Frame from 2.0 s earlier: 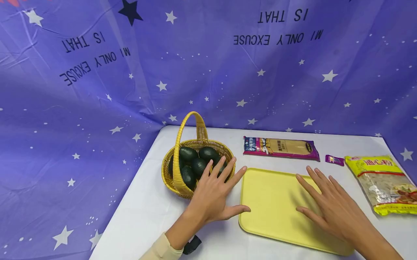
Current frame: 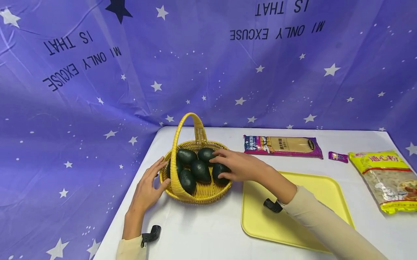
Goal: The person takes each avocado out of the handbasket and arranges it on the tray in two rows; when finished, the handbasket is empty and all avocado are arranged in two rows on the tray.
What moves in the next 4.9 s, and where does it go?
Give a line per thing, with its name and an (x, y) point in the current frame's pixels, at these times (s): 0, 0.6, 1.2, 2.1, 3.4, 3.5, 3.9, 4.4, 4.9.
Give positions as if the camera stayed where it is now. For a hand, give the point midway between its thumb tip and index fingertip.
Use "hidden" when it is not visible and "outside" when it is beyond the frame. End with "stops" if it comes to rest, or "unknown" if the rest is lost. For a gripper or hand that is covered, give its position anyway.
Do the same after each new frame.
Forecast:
dark green avocado: (220, 174) (219, 174) (218, 175) (224, 165) (251, 171) (252, 172) (254, 176) (255, 179) (255, 182)
right hand: (214, 171) (213, 177) (213, 178) (220, 168) (246, 173) (248, 174) (251, 177) (251, 182) (251, 184)

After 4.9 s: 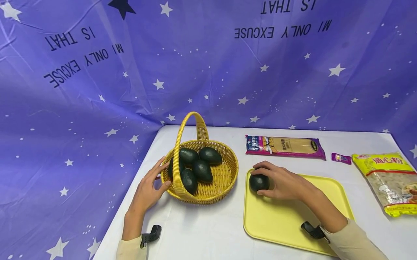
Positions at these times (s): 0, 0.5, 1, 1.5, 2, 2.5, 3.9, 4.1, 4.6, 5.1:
right hand: (254, 185) (253, 184) (253, 184) (251, 182) (247, 177) (239, 174) (214, 173) (213, 173) (207, 173) (202, 174)

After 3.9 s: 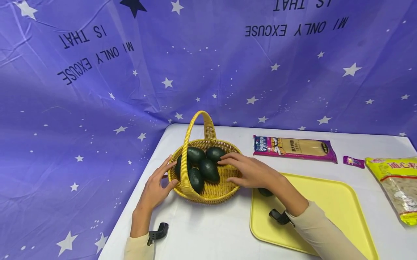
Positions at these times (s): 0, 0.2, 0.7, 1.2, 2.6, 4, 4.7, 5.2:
dark green avocado: (209, 170) (209, 170) (209, 170) (209, 171) (207, 176) (216, 174) (221, 171) (226, 170)
right hand: (221, 174) (220, 173) (214, 173) (209, 174) (205, 179) (213, 179) (219, 176) (224, 174)

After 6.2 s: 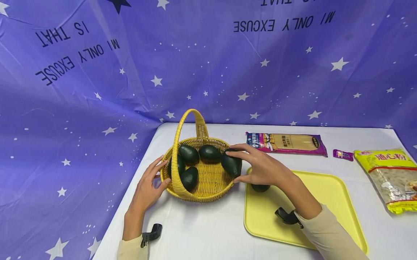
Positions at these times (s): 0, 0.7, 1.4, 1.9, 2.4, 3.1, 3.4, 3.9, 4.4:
dark green avocado: (232, 164) (241, 164) (255, 165) (266, 166) (272, 170) (280, 173) (282, 175) (285, 177) (285, 178)
right hand: (230, 169) (240, 170) (254, 169) (266, 171) (272, 173) (279, 177) (281, 179) (284, 181) (284, 181)

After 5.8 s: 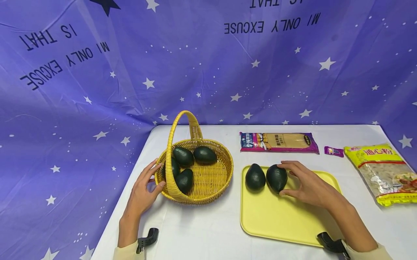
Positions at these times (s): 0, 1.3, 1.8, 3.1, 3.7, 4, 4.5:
right hand: (279, 181) (270, 175) (263, 175) (242, 175) (232, 176) (229, 177) (221, 178)

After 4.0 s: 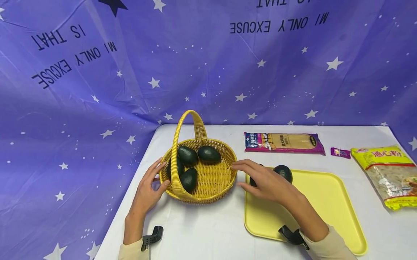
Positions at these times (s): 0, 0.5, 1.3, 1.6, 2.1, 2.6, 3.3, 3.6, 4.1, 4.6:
right hand: (234, 177) (226, 178) (213, 181) (209, 180) (204, 181) (199, 182) (192, 183) (189, 182) (185, 183) (182, 183)

